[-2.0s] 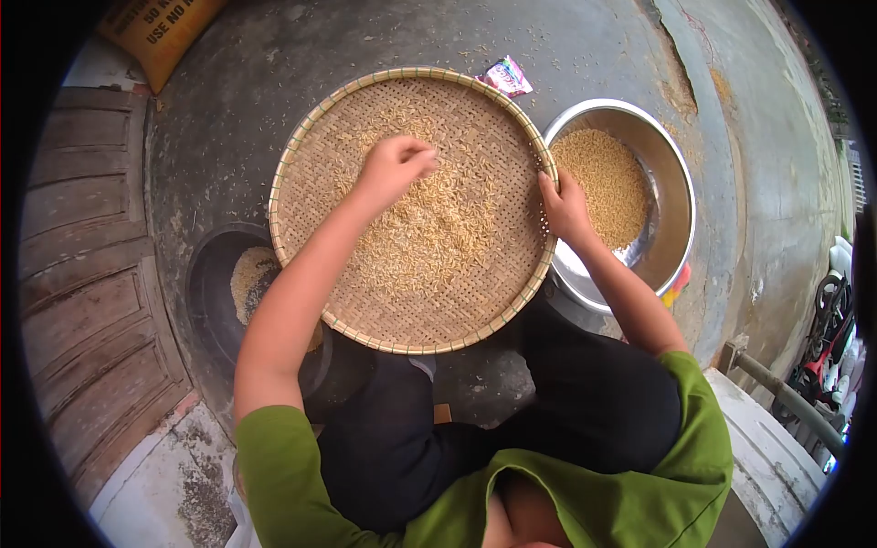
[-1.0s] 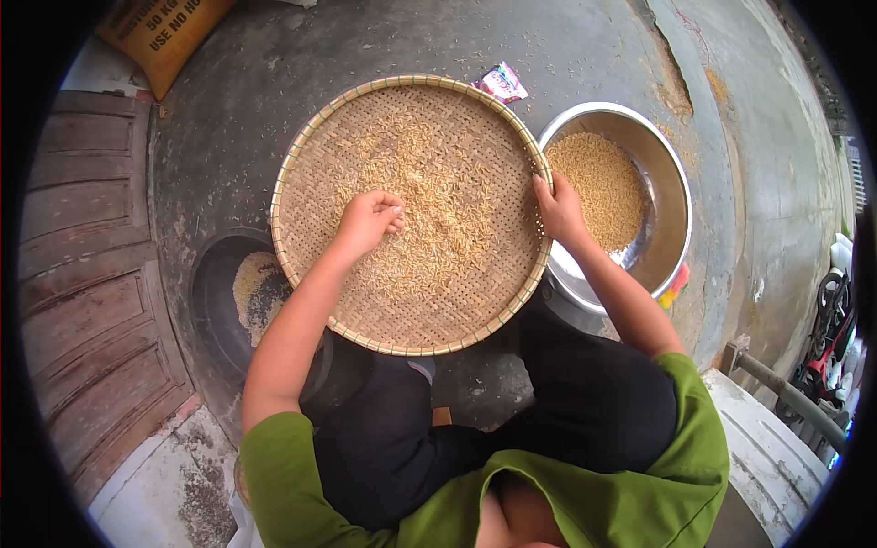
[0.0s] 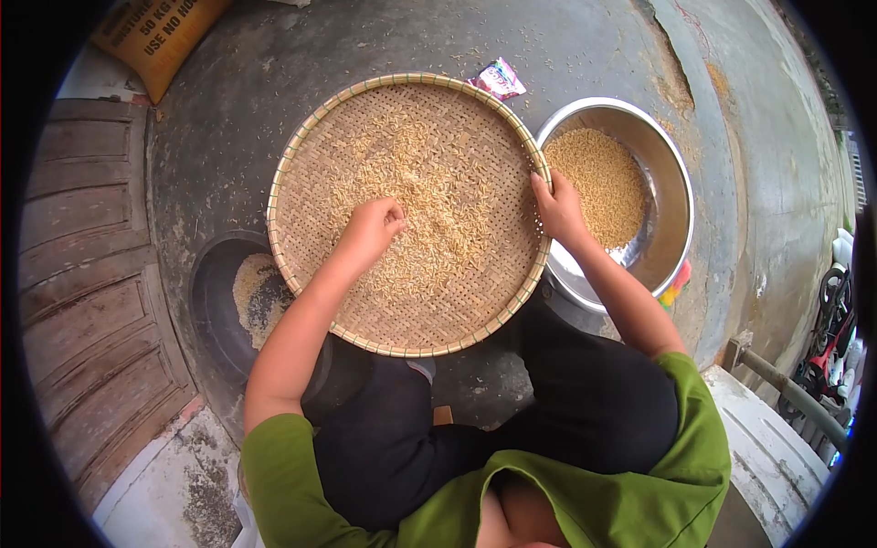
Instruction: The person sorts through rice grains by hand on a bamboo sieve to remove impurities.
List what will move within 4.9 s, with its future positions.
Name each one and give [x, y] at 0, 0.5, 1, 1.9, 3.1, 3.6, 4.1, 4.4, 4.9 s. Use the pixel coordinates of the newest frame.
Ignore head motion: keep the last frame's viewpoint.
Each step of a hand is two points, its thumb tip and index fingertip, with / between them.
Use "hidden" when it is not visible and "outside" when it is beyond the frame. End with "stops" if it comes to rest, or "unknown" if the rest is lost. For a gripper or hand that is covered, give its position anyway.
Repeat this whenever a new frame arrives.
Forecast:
left hand: [404, 226]/[398, 221] [387, 210]/[397, 209] [383, 173]/[392, 193] [373, 196]/[367, 176] [546, 154]/[551, 149] [379, 187]/[371, 173] [370, 178]/[371, 176] [356, 171]/[367, 169] [361, 173]/[363, 170]

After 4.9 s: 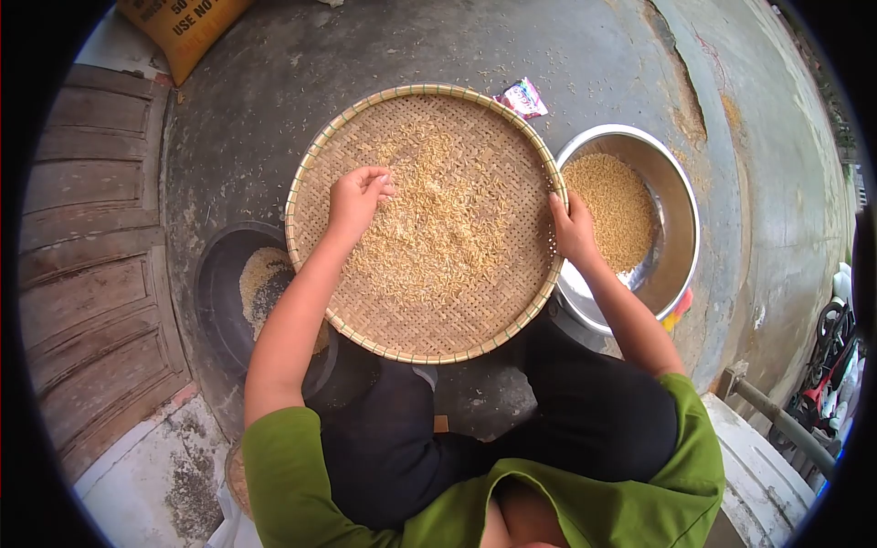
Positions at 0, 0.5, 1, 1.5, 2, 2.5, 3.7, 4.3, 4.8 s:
left hand: [386, 178]/[387, 175] [375, 172]/[387, 178] [558, 196]/[562, 187] [393, 207]/[413, 186] [375, 193]/[383, 192] [385, 194]/[390, 191] [361, 200]/[369, 181] [347, 202]/[351, 195] [365, 179]/[365, 195]

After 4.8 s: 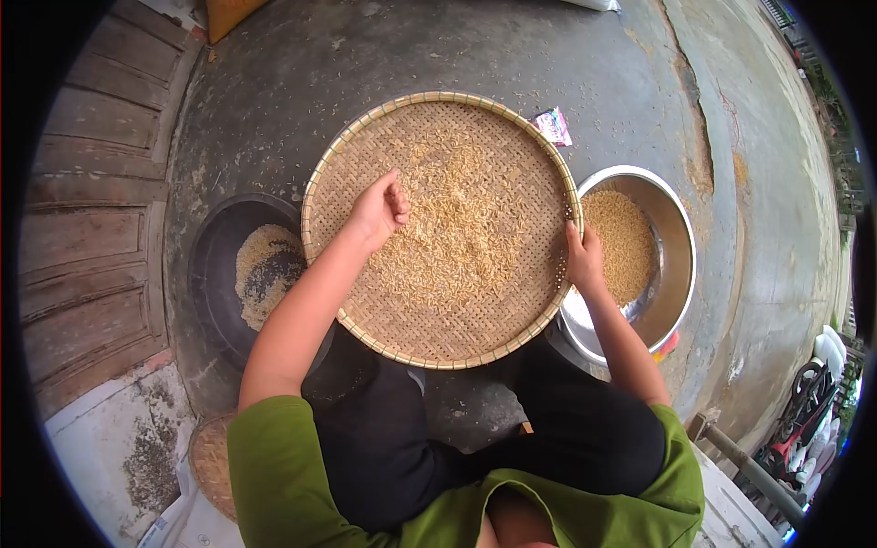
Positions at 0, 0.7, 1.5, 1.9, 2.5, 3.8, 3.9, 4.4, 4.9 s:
left hand: [397, 174]/[395, 190] [426, 208]/[438, 197] [383, 202]/[389, 201] [372, 192]/[389, 198] [385, 193]/[383, 194] [386, 180]/[397, 174] [381, 179]/[394, 171] [376, 176]/[389, 167] [555, 245]/[564, 204]

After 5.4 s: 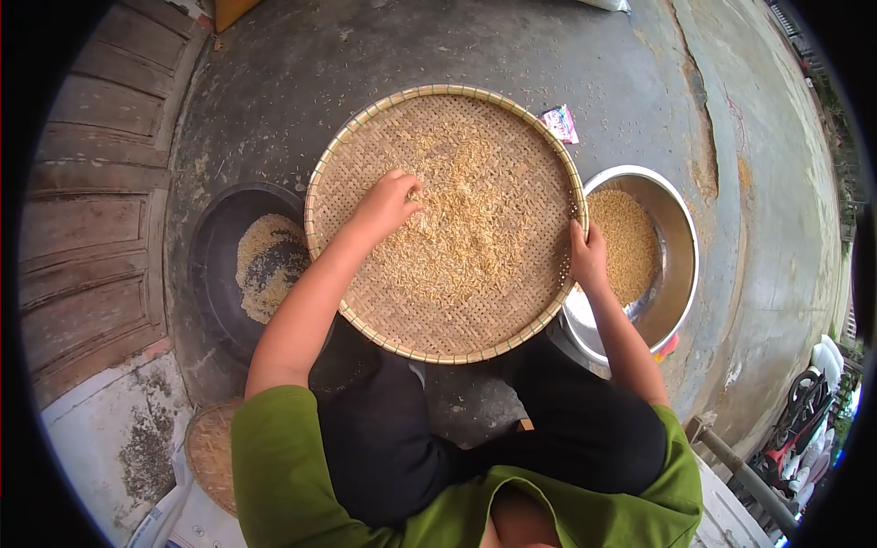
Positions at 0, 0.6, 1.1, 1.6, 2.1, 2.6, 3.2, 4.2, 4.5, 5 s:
left hand: [422, 205]/[417, 188] [398, 186]/[408, 187] [413, 195]/[417, 196] [594, 227]/[599, 225] [439, 207]/[432, 185] [434, 192]/[434, 191] [426, 181]/[438, 182] [453, 204]/[448, 190] [445, 193]/[442, 191] [439, 145]/[463, 163]

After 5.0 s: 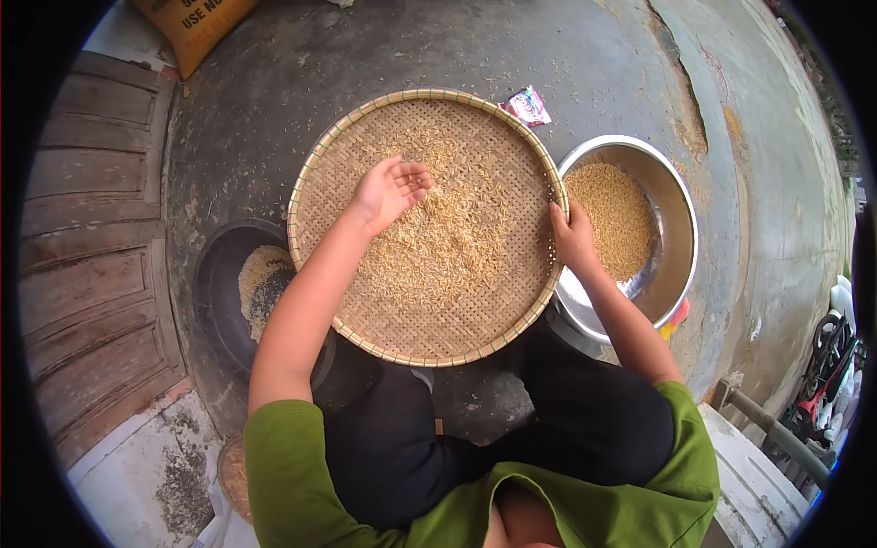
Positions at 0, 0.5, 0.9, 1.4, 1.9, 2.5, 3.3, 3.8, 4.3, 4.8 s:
left hand: [398, 154]/[427, 167] [442, 161]/[439, 161] [431, 199]/[419, 194] [416, 188]/[424, 186] [553, 217]/[553, 193] [304, 241]/[285, 221] stops
right hand: [553, 205]/[558, 216] [552, 207]/[556, 216] [551, 206]/[558, 219] [551, 206]/[557, 220] [554, 204]/[565, 197] [419, 211]/[409, 191] [444, 176]/[434, 184] [596, 169]/[591, 183] [499, 178]/[495, 161] [430, 212]/[439, 200]

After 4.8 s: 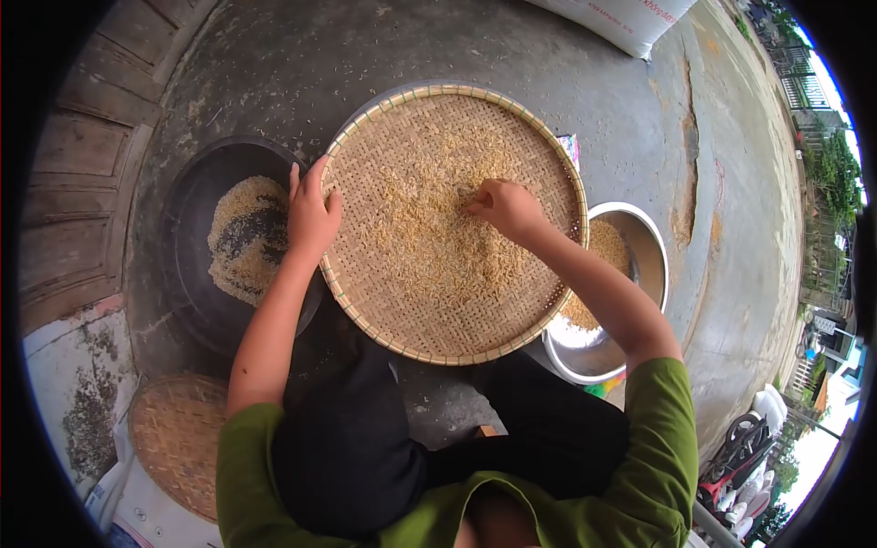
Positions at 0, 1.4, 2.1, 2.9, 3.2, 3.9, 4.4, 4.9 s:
round woven bamboo sieve: hidden [450, 224] [452, 224] [452, 225] [452, 224] [466, 226] stops
right hand: [474, 210]/[485, 203] [513, 252]/[524, 242] [538, 255]/[539, 249] [584, 240]/[589, 236] [608, 252]/[610, 255] [565, 244]/[571, 241] [595, 248]/[599, 246] [568, 237]/[575, 222]

